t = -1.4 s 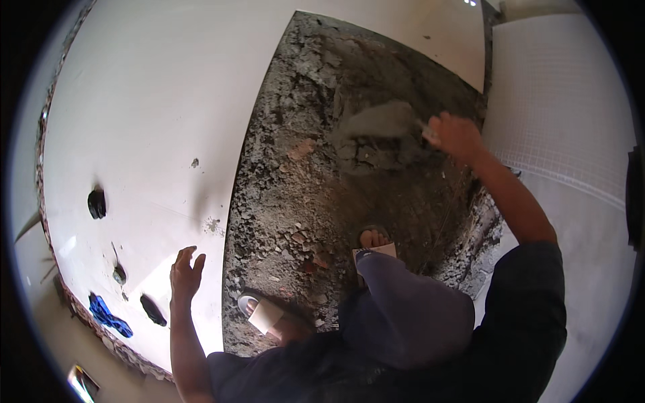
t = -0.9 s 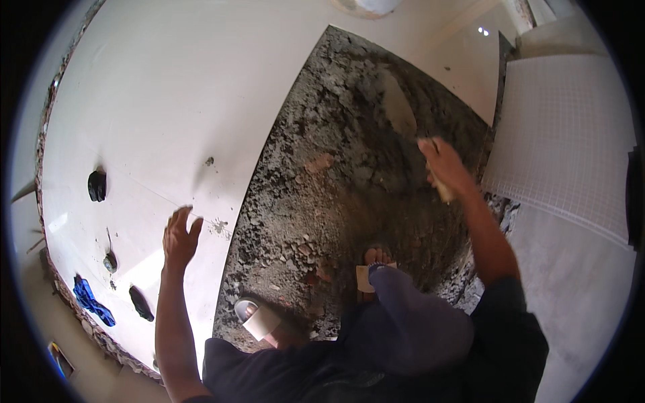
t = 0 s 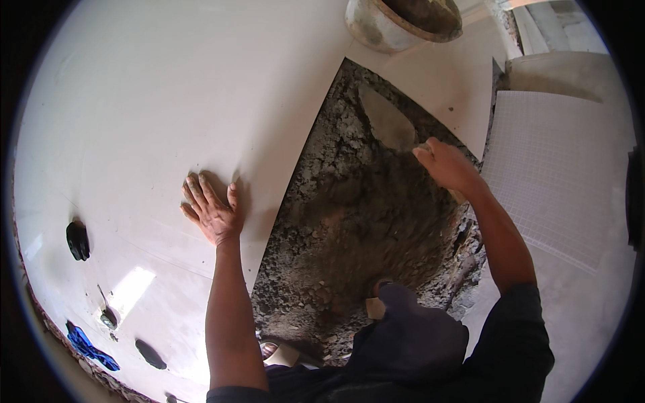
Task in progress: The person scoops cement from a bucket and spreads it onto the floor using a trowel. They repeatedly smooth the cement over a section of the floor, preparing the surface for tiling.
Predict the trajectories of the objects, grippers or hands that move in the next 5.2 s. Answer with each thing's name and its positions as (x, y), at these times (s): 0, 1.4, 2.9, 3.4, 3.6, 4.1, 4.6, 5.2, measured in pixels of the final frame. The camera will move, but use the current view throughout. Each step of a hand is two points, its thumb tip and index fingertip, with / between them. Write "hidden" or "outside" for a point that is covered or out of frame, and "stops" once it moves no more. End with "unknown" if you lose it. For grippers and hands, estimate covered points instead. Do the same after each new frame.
steel trowel with wooden handle: (397, 129) (377, 112) (404, 120) (381, 118) (372, 105) (373, 101) (379, 102) (386, 110)
right hand: (414, 142)/(426, 138) (396, 136)/(406, 134) (412, 137)/(421, 142) (391, 142)/(401, 147) (387, 126)/(399, 129) (387, 116)/(397, 131) (395, 116)/(404, 134) (401, 117)/(410, 133)

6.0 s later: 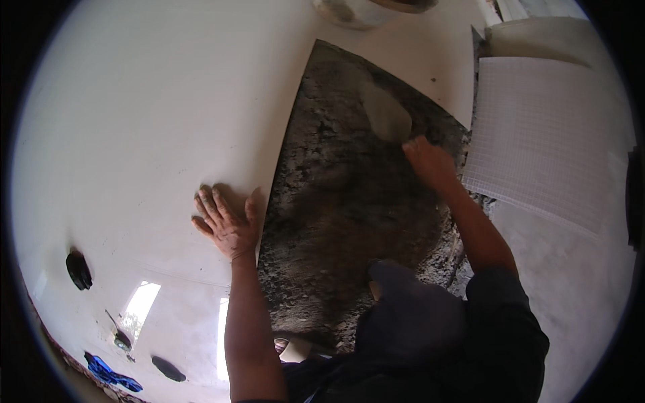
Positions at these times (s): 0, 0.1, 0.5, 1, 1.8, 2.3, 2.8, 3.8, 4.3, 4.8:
steel trowel with wooden handle: (392, 120) (397, 150) (409, 123) (392, 93) (440, 133) (452, 136) (439, 156) (450, 162) (458, 148) (453, 173)
right hand: (404, 150)/(415, 152) (413, 189)/(423, 183) (429, 149)/(439, 147) (416, 108)/(422, 112) (452, 146)/(457, 150) (466, 147)/(468, 153) (456, 180)/(460, 183) (455, 187)/(458, 190) (470, 164)/(473, 167) (458, 197)/(456, 202)

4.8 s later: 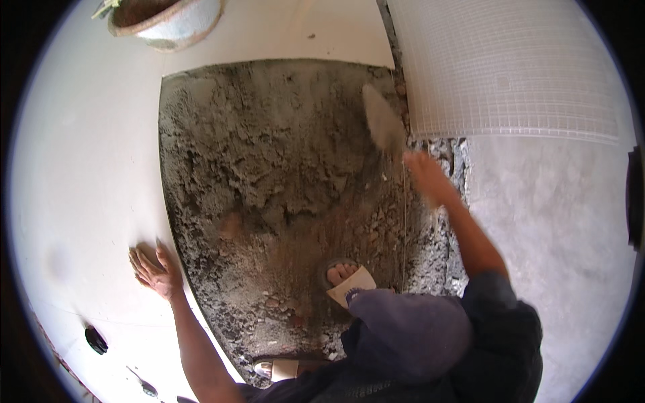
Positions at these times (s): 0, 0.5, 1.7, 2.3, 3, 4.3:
steel trowel with wooden handle: (389, 129) (342, 204) hidden hidden hidden (354, 218)
left hand: (159, 250)/(135, 249) (151, 266)/(136, 257) outside/(493, 394) outside outside outside
right hand: (404, 156)/(411, 161) (358, 234)/(368, 231) unknown

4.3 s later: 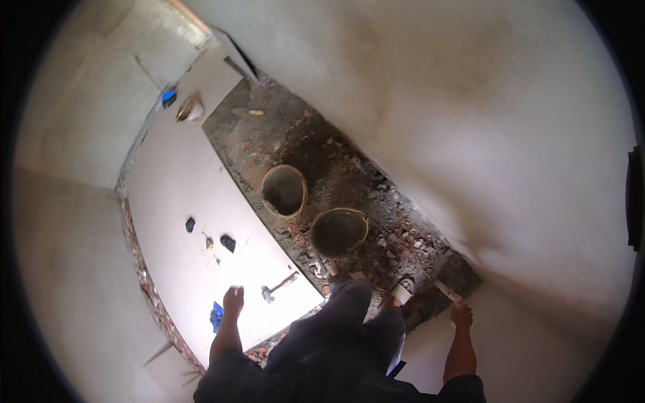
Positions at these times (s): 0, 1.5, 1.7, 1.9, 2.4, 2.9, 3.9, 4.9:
wooden stick with string tied on: (447, 292) (446, 292) (450, 263) (428, 229) (385, 52) (275, 98) (192, 97) (218, 78)
left hand: (244, 290)/(239, 292) (287, 337)/(285, 339) (296, 325)/(295, 325) (326, 256)/(305, 235) (304, 205)/(297, 200) (284, 195)/(288, 191) (174, 146)/(182, 145) (157, 97)/(159, 97)
right hand: (454, 308)/(461, 308) (452, 326)/(454, 335) (458, 334)/(467, 337) (456, 341)/(464, 341) (450, 198)/(457, 192) (313, 161)/(317, 163) (198, 86)/(203, 88) (204, 63)/(211, 61)

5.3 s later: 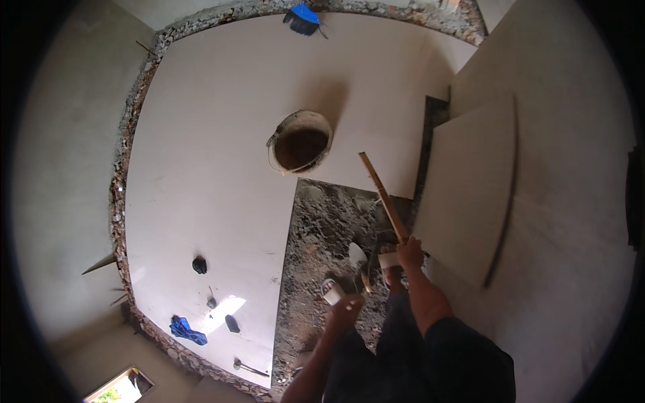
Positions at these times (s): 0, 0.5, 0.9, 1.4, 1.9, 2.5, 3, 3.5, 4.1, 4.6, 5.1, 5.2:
steel trowel with wooden handle: (360, 263) (360, 263) (360, 263) (360, 263) (360, 263) (360, 263) (360, 263) (360, 263) (367, 255) (306, 313) (337, 315) (344, 324)
wooden stick with string tied on: (385, 199) (383, 53) stops
left hand: (360, 302)/(360, 298) (365, 74)/(352, 64) (327, 308)/(319, 305) (297, 373)/(296, 369) outside outside outside outside outside outside (307, 401)/(303, 400) (302, 393)/(294, 392)
right hand: (401, 243)/(410, 240) (421, 92)/(427, 89) (394, 282)/(394, 276) (437, 315)/(442, 313) (412, 311)/(421, 307) (389, 346)/(400, 339) (372, 369)/(384, 361) (385, 347)/(395, 341) (379, 269)/(388, 262) (310, 315)/(314, 314) (345, 326)/(348, 326) (352, 330)/(356, 331)

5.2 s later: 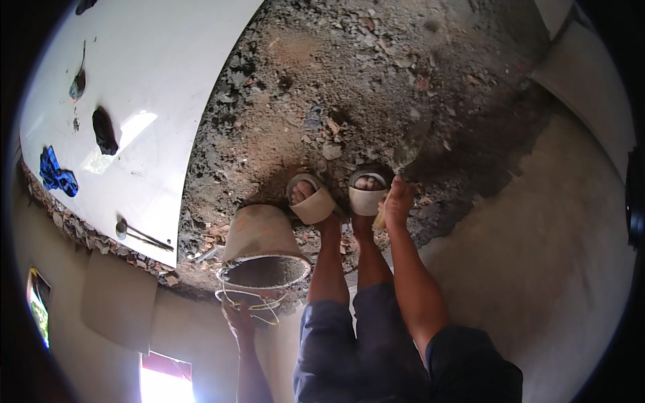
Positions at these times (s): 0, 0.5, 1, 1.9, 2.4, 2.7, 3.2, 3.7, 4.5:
steel trowel with wooden handle: (405, 156) (426, 116) (417, 50) (458, 253) (401, 120) (561, 91) (570, 78) (571, 80) (571, 113)
cement bucket with yellow handle: (263, 251) (263, 251) (263, 251) (263, 251) (340, 276) (453, 146) (468, 55) (461, 58) (469, 80)
left hand: (242, 304)/(224, 297) (223, 281)/(211, 278) (239, 319)/(247, 318) (228, 310)/(242, 316) outside (577, 359)/(568, 354) (463, 30)/(441, 45) (436, 19)/(415, 31) (459, 38)/(436, 47)
right hand: (391, 174)/(388, 178) (400, 143)/(396, 139) (419, 90)/(413, 103) (435, 275)/(445, 269) (402, 166)/(385, 169) (527, 135)/(521, 120) (538, 97)/(542, 100) (546, 103)/(547, 102) (544, 129)/(539, 131)

